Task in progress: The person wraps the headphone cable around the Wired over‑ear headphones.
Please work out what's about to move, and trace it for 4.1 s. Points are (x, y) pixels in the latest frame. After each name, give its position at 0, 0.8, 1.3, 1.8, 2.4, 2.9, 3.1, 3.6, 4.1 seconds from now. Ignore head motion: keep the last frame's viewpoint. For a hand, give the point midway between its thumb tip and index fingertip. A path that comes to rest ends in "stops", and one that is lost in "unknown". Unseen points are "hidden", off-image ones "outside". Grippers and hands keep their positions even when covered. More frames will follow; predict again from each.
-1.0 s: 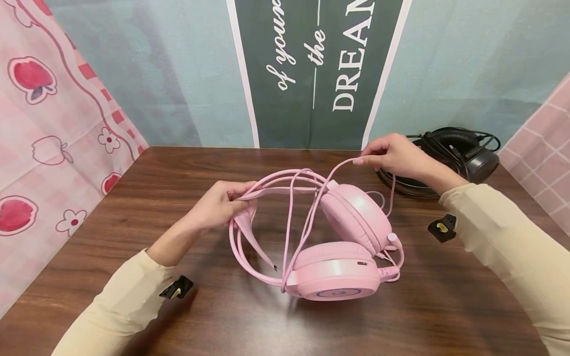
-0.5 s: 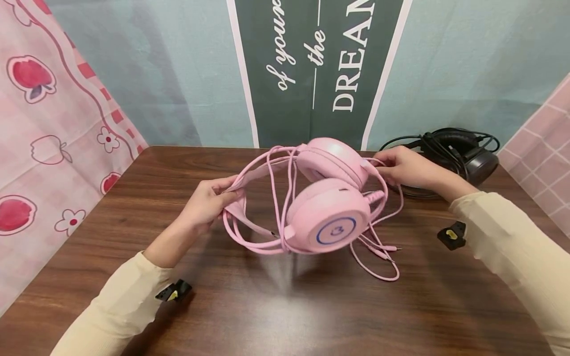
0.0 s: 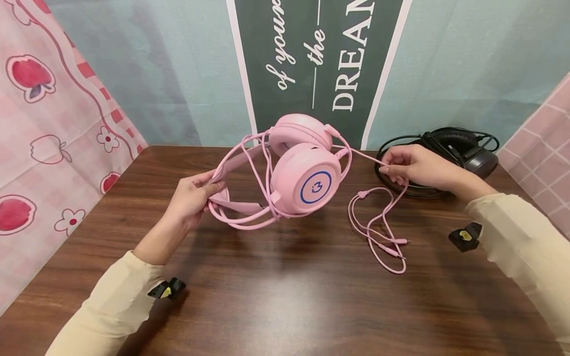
pink wired over-ear headphones: (287, 173) (258, 139) (253, 141) (248, 143) (248, 146) (232, 145) stops
left hand: (227, 177) (209, 167) (201, 167) (197, 168) (196, 171) (185, 173) stops
right hand: (390, 172) (393, 185) (405, 165) (415, 161) (424, 168) (438, 169) (434, 170) (433, 171) (441, 175)

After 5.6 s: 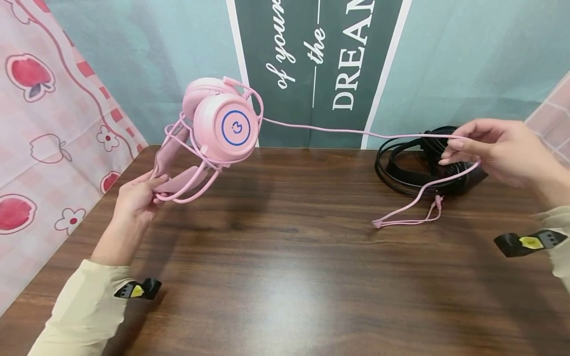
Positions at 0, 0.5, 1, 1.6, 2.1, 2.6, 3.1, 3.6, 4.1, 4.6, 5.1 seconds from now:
pink wired over-ear headphones: (214, 136) (220, 136) (250, 148) (251, 146) (252, 148) (256, 150) (257, 145) (272, 160) (292, 171) (307, 203) (313, 222)
left hand: (170, 172) (186, 179) (200, 172) (201, 171) (203, 173) (206, 175) (210, 174) (218, 172) (236, 176) (247, 186) (257, 195)
right hand: (461, 142) (400, 187) (381, 195) (420, 167) (441, 179) (457, 161) (405, 189) (354, 175) (331, 162) (353, 147) (362, 150)

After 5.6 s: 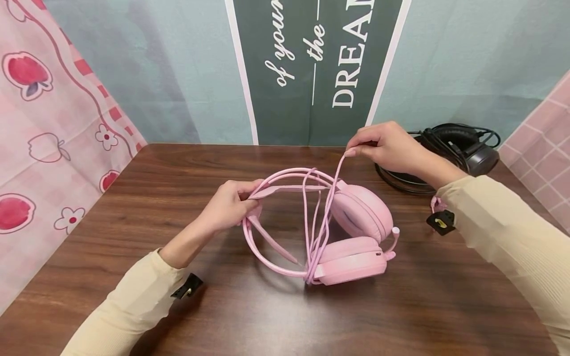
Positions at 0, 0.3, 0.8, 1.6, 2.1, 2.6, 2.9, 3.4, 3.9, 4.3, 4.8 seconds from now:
pink wired over-ear headphones: (325, 229) (325, 230) (320, 220) (274, 150) (257, 134) (263, 141) (270, 151) (279, 158) (290, 169) (301, 181) (316, 206)
left hand: (269, 196) (270, 192) (260, 188) (223, 175) (215, 173) (215, 172) (219, 170) (227, 169) (240, 171) (249, 176) (260, 187)
right hand: (354, 153) (354, 157) (366, 170) (400, 165) (388, 175) (354, 197) (347, 199) (330, 201) (326, 187) (334, 184) (354, 170)

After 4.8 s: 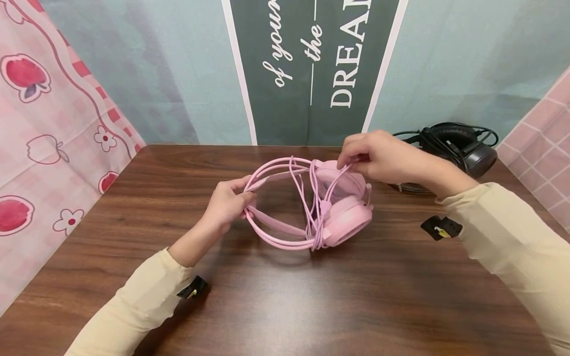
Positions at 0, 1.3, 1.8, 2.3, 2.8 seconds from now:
pink wired over-ear headphones: (315, 205) (334, 232) (310, 207) (285, 180) (291, 174)
left hand: (259, 187) (280, 203) (258, 188) (239, 177) (247, 168)
right hand: (352, 168) (365, 169) (376, 169) (381, 178) (379, 178)

